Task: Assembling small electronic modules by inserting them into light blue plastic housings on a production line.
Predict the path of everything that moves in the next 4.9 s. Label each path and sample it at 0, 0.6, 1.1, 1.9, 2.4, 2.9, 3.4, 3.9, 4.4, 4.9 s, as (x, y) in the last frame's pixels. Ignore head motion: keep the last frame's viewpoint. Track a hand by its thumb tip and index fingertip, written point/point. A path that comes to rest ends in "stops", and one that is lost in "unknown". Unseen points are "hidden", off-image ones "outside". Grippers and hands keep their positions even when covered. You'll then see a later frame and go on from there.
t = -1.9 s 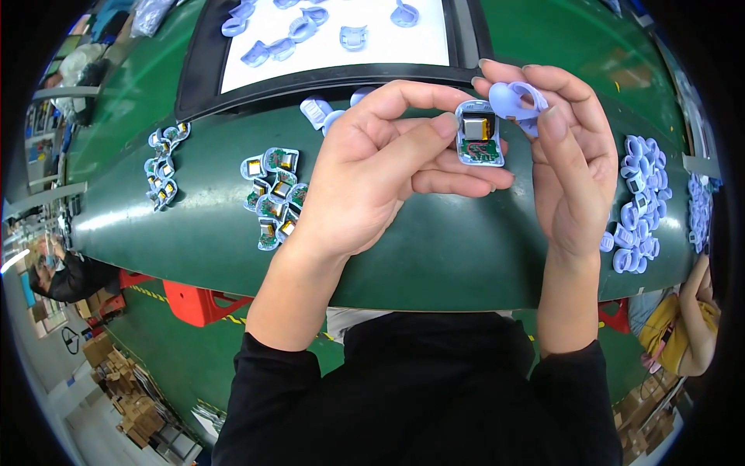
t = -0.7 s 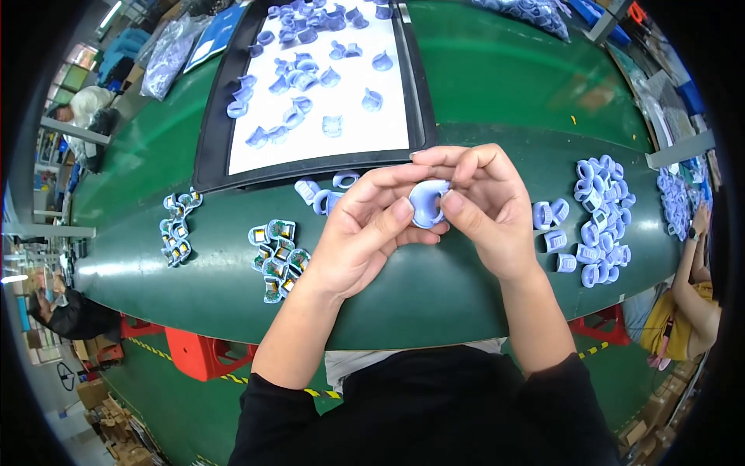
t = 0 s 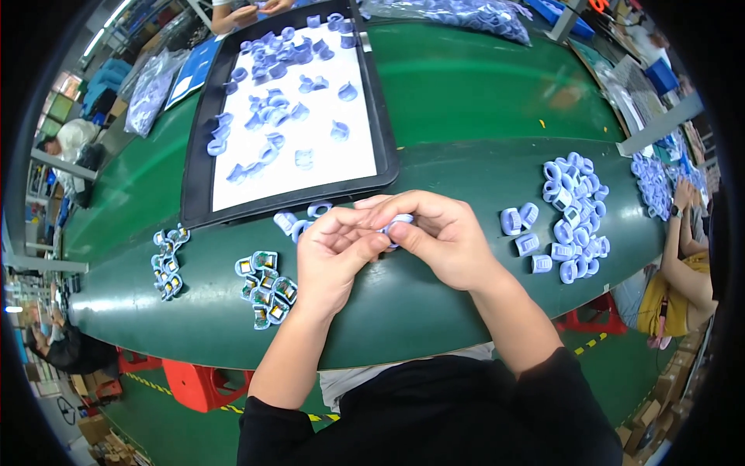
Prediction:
blue shell with circuit board and battery: (396, 231) (375, 221) (366, 218) (382, 225) (393, 230) (429, 209) hidden hidden hidden hidden
light blue ring-shaped cover: (399, 226) (386, 220) (377, 216) (384, 219) (394, 227) (425, 214) (474, 222) (509, 229) stops
blue shell with circuit board and battery: (264, 261) (264, 261) (264, 261) (264, 261) (264, 261) (264, 261) (264, 261) (264, 261) (269, 254) (364, 226)
light blue ring-shaped cover: (315, 233) (315, 233) (315, 233) (315, 233) (315, 233) (315, 233) (315, 233) (317, 232) (364, 245) (376, 233)
left hand: (381, 239)/(374, 217) (361, 220)/(371, 207) (346, 214)/(364, 197) (354, 221)/(365, 202) (380, 229)/(401, 209) (417, 228)/(430, 231) (438, 242)/(437, 241) (264, 250)/(250, 241) (275, 239)/(263, 239) (350, 227)/(347, 186)
right hand: (394, 226)/(378, 222) (384, 214)/(365, 197) (384, 218)/(361, 197) (376, 220)/(359, 212) (396, 221)/(378, 203) (411, 215)/(413, 196) (491, 211)/(491, 202) (350, 255)/(325, 228) (365, 253)/(377, 235) (387, 234)/(385, 222)

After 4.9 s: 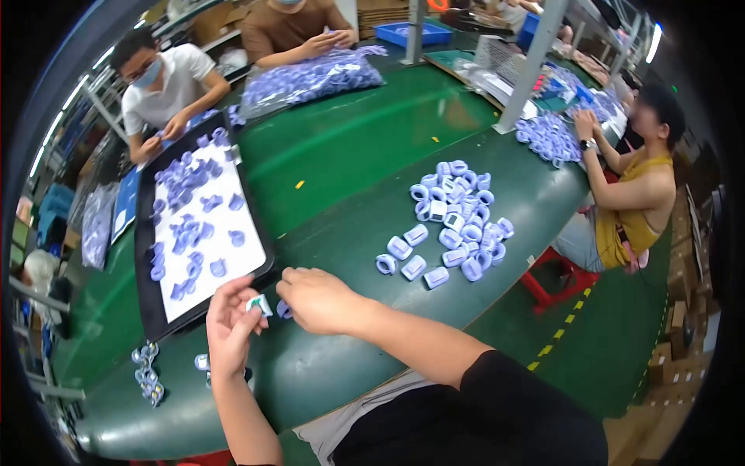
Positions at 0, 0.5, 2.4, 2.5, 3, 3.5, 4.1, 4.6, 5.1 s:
blue shell with circuit board and battery: (258, 306) (260, 303) (266, 304) (267, 305) (271, 311) hidden hidden (263, 306) (272, 298)
light blue ring-shaped cover: (285, 309) (293, 298) (268, 302) (270, 303) (274, 308) (289, 290) (288, 288) (268, 304) (278, 295)
left hand: (256, 310)/(247, 280) (255, 305)/(254, 290) (258, 306)/(269, 282) (258, 307)/(270, 282) (266, 303)/(271, 299) (283, 301)/(282, 294) (277, 297)/(286, 286) (258, 309)/(271, 297) (264, 303)/(279, 288)
right hand: (296, 306)/(291, 298) (304, 299)/(299, 292) (277, 297)/(262, 274) (278, 294)/(264, 268) (276, 300)/(261, 293) (283, 292)/(280, 293) (289, 277)/(276, 272) (271, 291)/(253, 276) (275, 288)/(263, 289)

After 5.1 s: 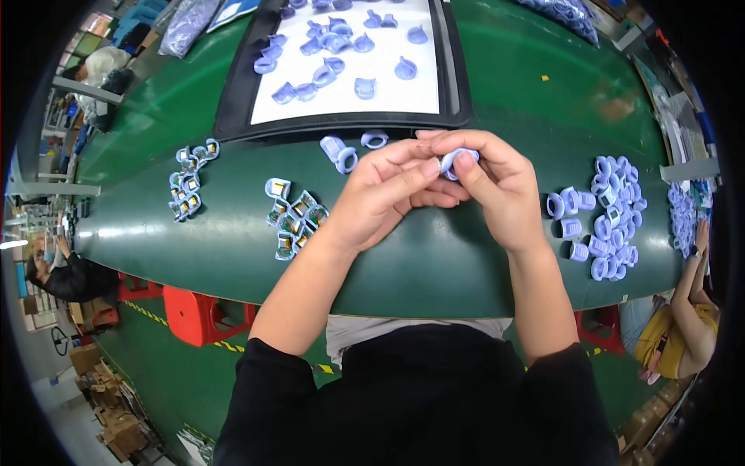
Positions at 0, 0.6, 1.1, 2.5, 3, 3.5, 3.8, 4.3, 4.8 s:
light blue ring-shaped cover: (459, 163) (450, 168) (454, 162) (543, 197) stops
bunch of blue shells with circuit boards: (190, 179) (190, 179) (190, 179) (209, 154) (221, 160) (257, 184) (251, 192) (269, 198) (306, 189)
blue shell with circuit board and battery: hidden hidden hidden hidden (177, 190) (177, 190) (202, 184) (263, 173) (303, 170)
light blue ring-shaped cover: (374, 140) (374, 140) (374, 140) (374, 140) (374, 140) (370, 156) (384, 171) (390, 180) (426, 186)
left hand: (430, 161)/(453, 153) (435, 166)/(459, 161) (429, 162)/(460, 173) (208, 148)/(184, 139) (226, 155)/(218, 144) (257, 183)/(244, 168) (201, 168)/(181, 164) (284, 172)/(280, 153) (324, 171)/(323, 153)
right hand: (462, 152)/(438, 143) (456, 158)/(438, 136) (439, 174)/(443, 140) (395, 184)/(382, 138) (395, 191)/(382, 152) (390, 185)/(381, 157) (394, 185)/(400, 166) (401, 180)/(396, 165) (437, 180)/(424, 171)

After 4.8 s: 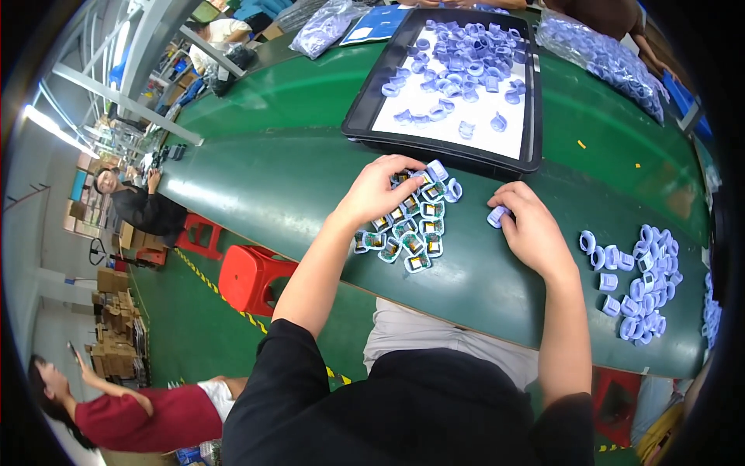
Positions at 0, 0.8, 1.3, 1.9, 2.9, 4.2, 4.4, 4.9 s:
blue shell with circuit board and battery: (407, 177) (475, 185) (527, 194) (506, 181) (518, 187) (519, 191) (526, 193) (536, 189)
light blue ring-shaped cover: (498, 216) (505, 216) (525, 199) (549, 177) (546, 183) (538, 184) (527, 185) (540, 188)
left hand: (422, 185)/(424, 171) (440, 186)/(437, 176) (529, 193)/(534, 169) (514, 182)/(512, 170) (503, 180)/(519, 176) (505, 182)/(521, 178) (509, 183)/(525, 177) (525, 182)/(541, 170)
right hand: (507, 215)/(499, 206) (511, 221)/(516, 212) (535, 195)/(536, 179) (555, 177)/(553, 161) (559, 173)/(549, 166) (550, 177)/(545, 170) (531, 186)/(536, 176) (557, 195)/(557, 181)

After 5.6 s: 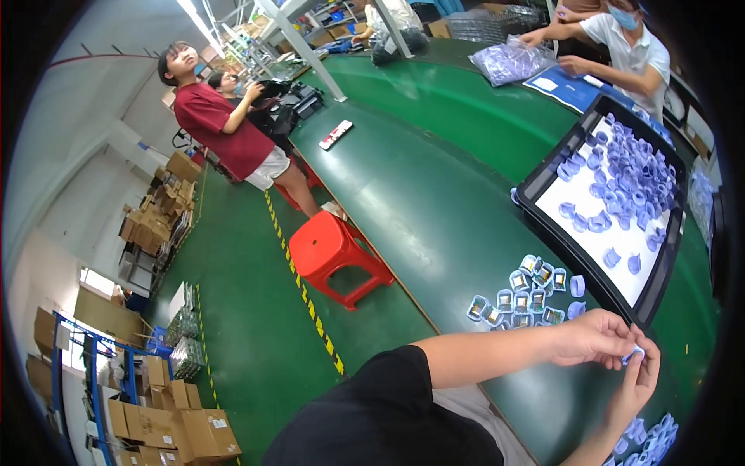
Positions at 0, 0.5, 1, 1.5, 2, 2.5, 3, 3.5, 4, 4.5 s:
light blue ring-shaped cover: (633, 354) (637, 356) (629, 355) (632, 350) (632, 354) (633, 353) (634, 354) (614, 400) (625, 412) (625, 412)
light blue ring-shaped cover: (576, 310) (576, 310) (576, 310) (576, 310) (576, 310) (576, 310) (576, 310) (576, 310) (576, 310) (589, 334)
left hand: (631, 343)/(629, 344) (629, 357)/(625, 346) (627, 348)/(630, 349) (622, 335)/(625, 347) (621, 343)/(628, 343) (628, 344)/(632, 348) (634, 342)/(629, 367) (627, 297)/(628, 304) (513, 309)/(509, 270) (476, 300)/(480, 285)
right hand: (640, 353)/(638, 339) (635, 353)/(632, 344) (641, 352)/(637, 333) (644, 354)/(644, 322) (638, 348)/(630, 337) (641, 351)/(638, 330) (644, 348)/(639, 330) (614, 393)/(622, 389) (585, 369)/(596, 341) (581, 349)/(590, 334)

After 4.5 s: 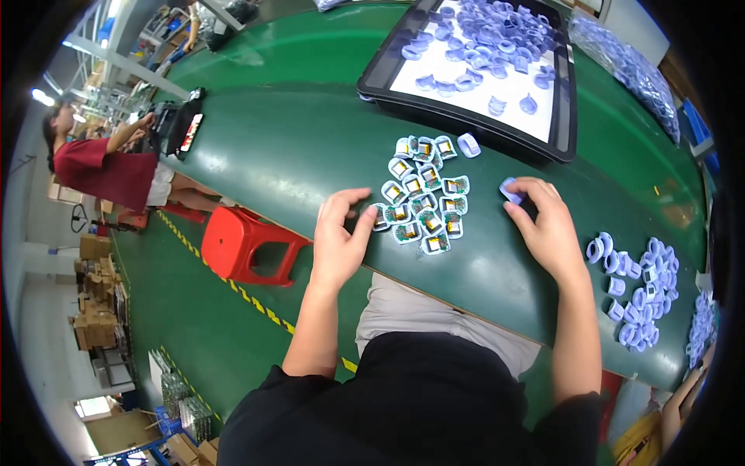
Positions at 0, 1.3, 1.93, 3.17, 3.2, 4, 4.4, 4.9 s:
blue shell with circuit board and battery: (380, 217) (542, 169) (557, 185) (555, 192) stops
light blue ring-shaped cover: (512, 190) (581, 173) (592, 176) (586, 194) (587, 194) (585, 198) (594, 195) (587, 189)
left hand: (370, 211)/(367, 194) (538, 168)/(539, 150) (547, 172)/(560, 166) stops
right hand: (513, 209)/(514, 190) (580, 180)/(584, 156) (602, 187)/(602, 156) (567, 198)/(573, 185) (568, 198)/(573, 186) (565, 199)/(572, 189) (578, 193)/(583, 175) (598, 188)/(591, 173)

